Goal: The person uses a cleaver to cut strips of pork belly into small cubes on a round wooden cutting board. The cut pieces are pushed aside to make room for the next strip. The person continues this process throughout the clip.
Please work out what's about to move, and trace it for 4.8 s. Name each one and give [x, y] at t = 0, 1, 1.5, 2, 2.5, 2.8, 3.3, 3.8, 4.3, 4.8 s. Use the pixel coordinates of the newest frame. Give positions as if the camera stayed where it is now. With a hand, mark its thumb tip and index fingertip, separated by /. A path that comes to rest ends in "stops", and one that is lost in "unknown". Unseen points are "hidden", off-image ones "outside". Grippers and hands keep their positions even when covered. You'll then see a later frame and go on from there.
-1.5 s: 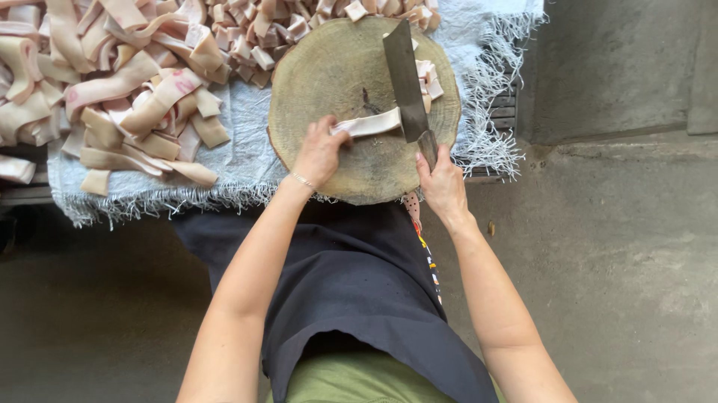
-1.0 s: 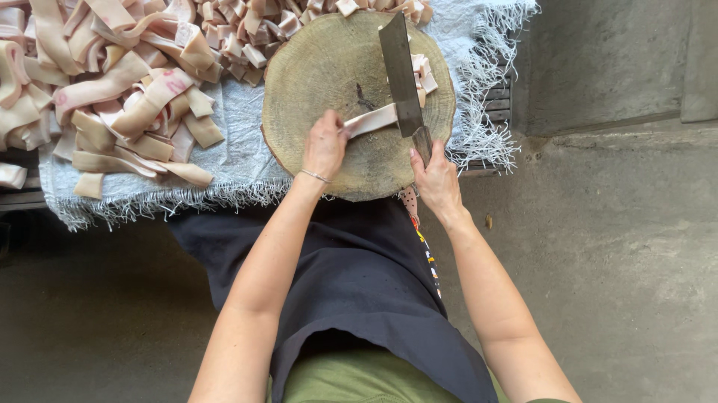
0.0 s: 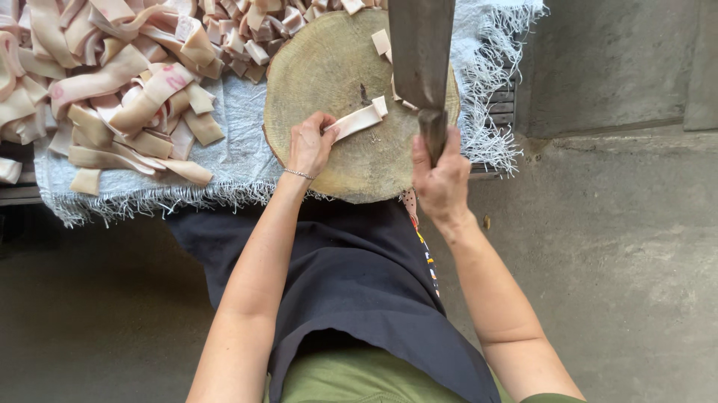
steel cleaver: [424, 67] [377, 77] [351, 100] [358, 57] [356, 119] [399, 97] [401, 94] [404, 95] [371, 95] [378, 76]
narrow tan pork strip: [185, 170] [185, 170] [185, 170] [185, 170] [178, 168] [189, 147] [357, 130] [357, 128] [347, 130] [345, 129]
left hand: [335, 128]/[331, 122] [344, 121]/[344, 111] [346, 119]/[343, 114] [340, 126]/[333, 106] [194, 159]/[169, 166] [204, 141]/[206, 135] [317, 133]/[306, 110] [332, 129]/[324, 124] [322, 135]/[317, 129] [326, 132]/[322, 129]
right hand: [416, 142]/[429, 137] [399, 151]/[410, 146] [375, 166]/[391, 160] [375, 118]/[382, 117] [387, 174]/[397, 166] [410, 155]/[424, 149] [410, 157]/[425, 152] [411, 159]/[422, 157] [390, 160]/[405, 144] [390, 160]/[405, 150]

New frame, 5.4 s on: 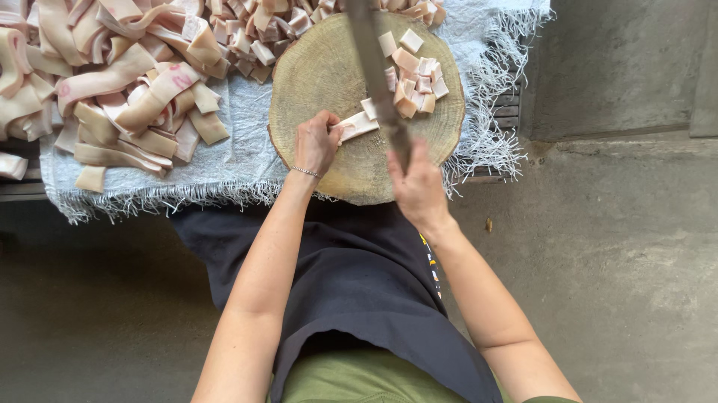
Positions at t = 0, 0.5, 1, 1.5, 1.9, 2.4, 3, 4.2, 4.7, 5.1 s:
steel cleaver: [376, 75] [404, 65] [395, 70] [368, 88] [342, 128] [397, 95] [397, 91] [368, 93] [408, 64] [393, 74]
pork strip with pink stamp: [156, 97] [156, 97] [156, 97] [156, 97] [156, 97] [158, 82] [351, 122] [342, 127] stops
bunch of pork cubes: [416, 81] [416, 81] [416, 81] [416, 81] [416, 81] [400, 76] [405, 79] stops
left hand: [341, 126]/[335, 123] [344, 125]/[340, 120] [347, 125]/[349, 117] [349, 130]/[348, 118] [206, 110]/[192, 91] [148, 95]/[141, 93] [325, 129]/[320, 122] [316, 135]/[310, 132] [324, 131]/[316, 128] [331, 130]/[323, 128]
right hand: [391, 157]/[405, 148] [405, 151]/[419, 140] [410, 156]/[424, 144] [390, 154]/[401, 151] [381, 189]/[390, 174] [414, 157]/[427, 148] [414, 154]/[428, 145] [391, 157]/[405, 145] [405, 150]/[419, 141] [411, 148]/[420, 144]

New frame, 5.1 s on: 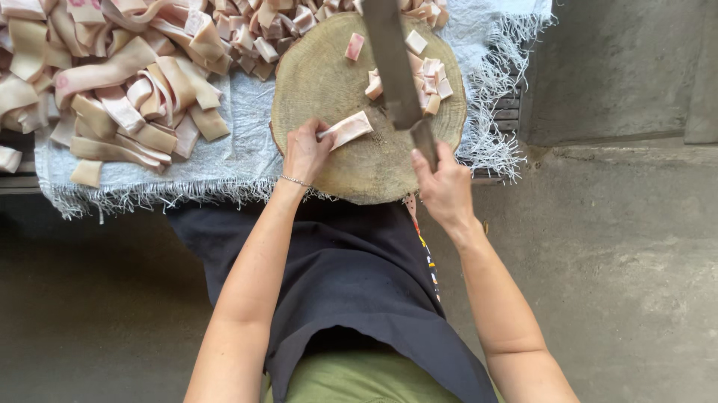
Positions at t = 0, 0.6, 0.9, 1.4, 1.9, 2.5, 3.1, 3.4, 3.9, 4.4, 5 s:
steel cleaver: [397, 78] [389, 82] [362, 113] [392, 82] [339, 70] [351, 124] [397, 107] [396, 101] [392, 98] [402, 77] [405, 73]
cream pork strip: [200, 85] [200, 85] [200, 85] [200, 85] [200, 85] [200, 85] [204, 83] [239, 69] [359, 127] [355, 129] [353, 127]
left hand: [333, 132]/[325, 130] [343, 134]/[342, 125] [343, 131]/[338, 127] [331, 124]/[331, 118] [347, 126]/[341, 120] [204, 115]/[195, 106] [211, 87]/[212, 88] [266, 96]/[259, 85] [333, 139]/[325, 131] [329, 133]/[324, 130] [335, 134]/[329, 128]
right hand: [414, 151]/[422, 147] [409, 159]/[421, 153] [384, 173]/[399, 163] [396, 171]/[411, 165] [363, 127]/[378, 118] [389, 181]/[400, 169] [408, 169]/[423, 164] [406, 164]/[421, 164] [405, 165]/[420, 159] [418, 159]/[431, 148] [417, 156]/[429, 150]

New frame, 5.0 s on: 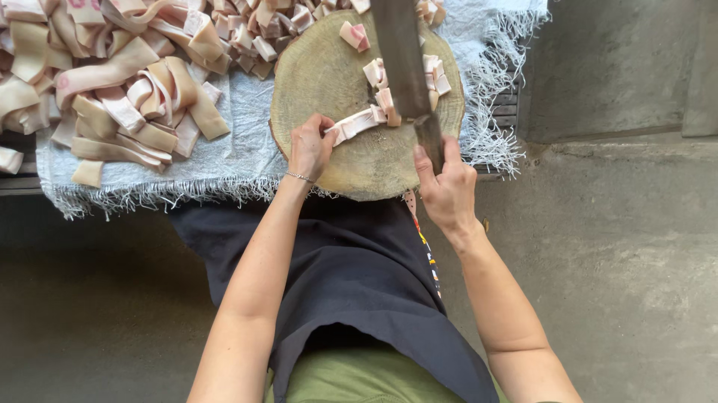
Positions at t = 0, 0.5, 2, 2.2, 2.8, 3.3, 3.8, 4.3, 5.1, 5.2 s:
steel cleaver: [406, 69] [386, 89] [377, 80] [338, 125] [397, 101] [392, 100] [372, 108] [388, 78] [375, 107] [389, 89]
wide tan pork strip: [205, 114] [205, 114] [205, 114] [195, 114] [193, 101] [352, 129] [346, 135] [346, 133] stops
left hand: [336, 131]/[329, 126] [341, 128]/[338, 124] [305, 124]/[302, 108] [214, 120]/[197, 113] [204, 107]/[200, 107] [318, 134]/[315, 128] [321, 138]/[313, 132] [324, 136]/[318, 131] [332, 128]/[327, 123] [334, 127]/[329, 122]
right hand: [418, 152]/[430, 147] [404, 162]/[416, 152] [399, 169]/[407, 157] [375, 182]/[384, 169] [413, 163]/[425, 155] [409, 161]/[422, 154] [395, 165]/[410, 154] [397, 164]/[413, 148] [399, 172]/[411, 163] [412, 162]/[423, 157]

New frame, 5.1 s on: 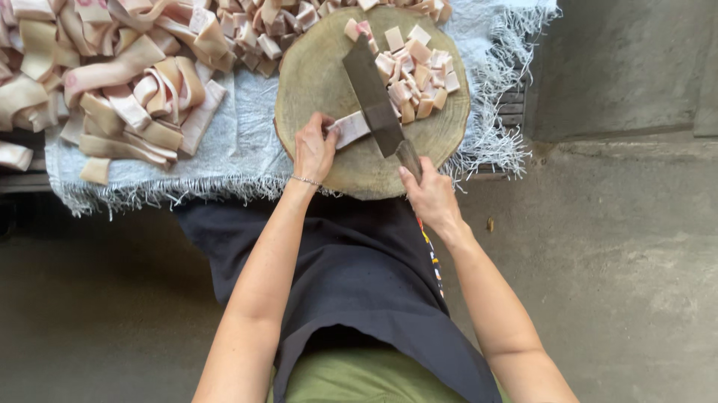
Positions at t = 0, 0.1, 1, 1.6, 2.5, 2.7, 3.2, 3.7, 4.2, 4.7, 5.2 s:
steel cleaver: [378, 107] [392, 90] [407, 80] [343, 85] [371, 131] [370, 139] [349, 91] [486, 73] [445, 45] outside [482, 36]
wide tan pork strip: [350, 129] [350, 129] [360, 130] [348, 130] [356, 139] [355, 139] [356, 146] hidden hidden hidden hidden
bunch of pork cubes: [417, 78] [417, 78] [417, 78] [417, 78] [417, 78] [417, 78] [417, 78] [416, 77] [413, 30] outside outside
left hand: [335, 129]/[330, 123] [337, 128]/[333, 123] [332, 123]/[334, 113] [342, 128]/[338, 121] [345, 139]/[349, 128] [344, 148]/[349, 138] [350, 155]/[350, 146] [395, 154]/[360, 100] [401, 81]/[389, 23] outside [366, 51]/[398, 46]
right hand: [402, 173]/[414, 164] [415, 163]/[425, 157] [407, 169]/[421, 161] [369, 154]/[386, 140] [402, 195]/[412, 181] [400, 199]/[411, 186] [377, 157]/[393, 146] [470, 141]/[482, 138] [422, 112]/[436, 107] [438, 15]/[444, 15] [473, 116]/[484, 110]

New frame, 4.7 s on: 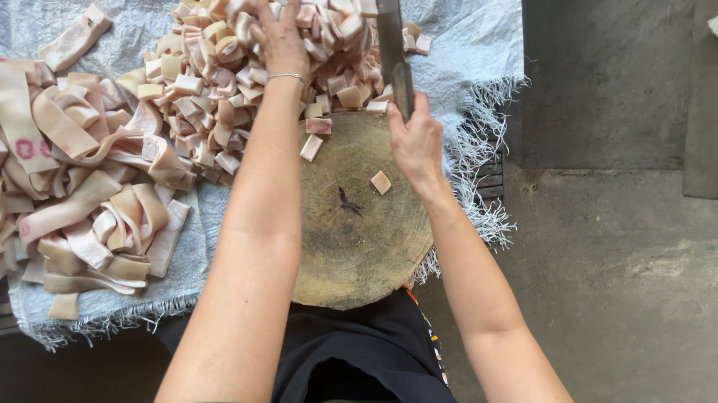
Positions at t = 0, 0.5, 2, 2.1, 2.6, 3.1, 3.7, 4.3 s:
steel cleaver: [393, 39] [440, 122] [385, 206] [387, 204] [388, 190] [382, 189] [354, 221] [350, 215]
short thick pork strip: [166, 163] [166, 163] [158, 156] [168, 152] [213, 186] [339, 215] [335, 220] [336, 227]
bunch of pork cubes: [331, 31] [325, 50] [325, 50] [325, 50] [325, 50] hidden hidden hidden
left hand: [288, 37]/[298, 1] [323, 139]/[355, 132] [179, 169]/[154, 157] [195, 176]/[179, 166] [228, 211]/[222, 192] [302, 225]/[292, 211] [313, 233]/[306, 222] [313, 234]/[308, 225]
right hand: [391, 107]/[397, 100] [443, 205]/[454, 191] [404, 269]/[418, 253] [402, 268]/[418, 251] [404, 253]/[419, 239] [398, 254]/[413, 238] [384, 282]/[396, 263] [378, 269]/[395, 252]

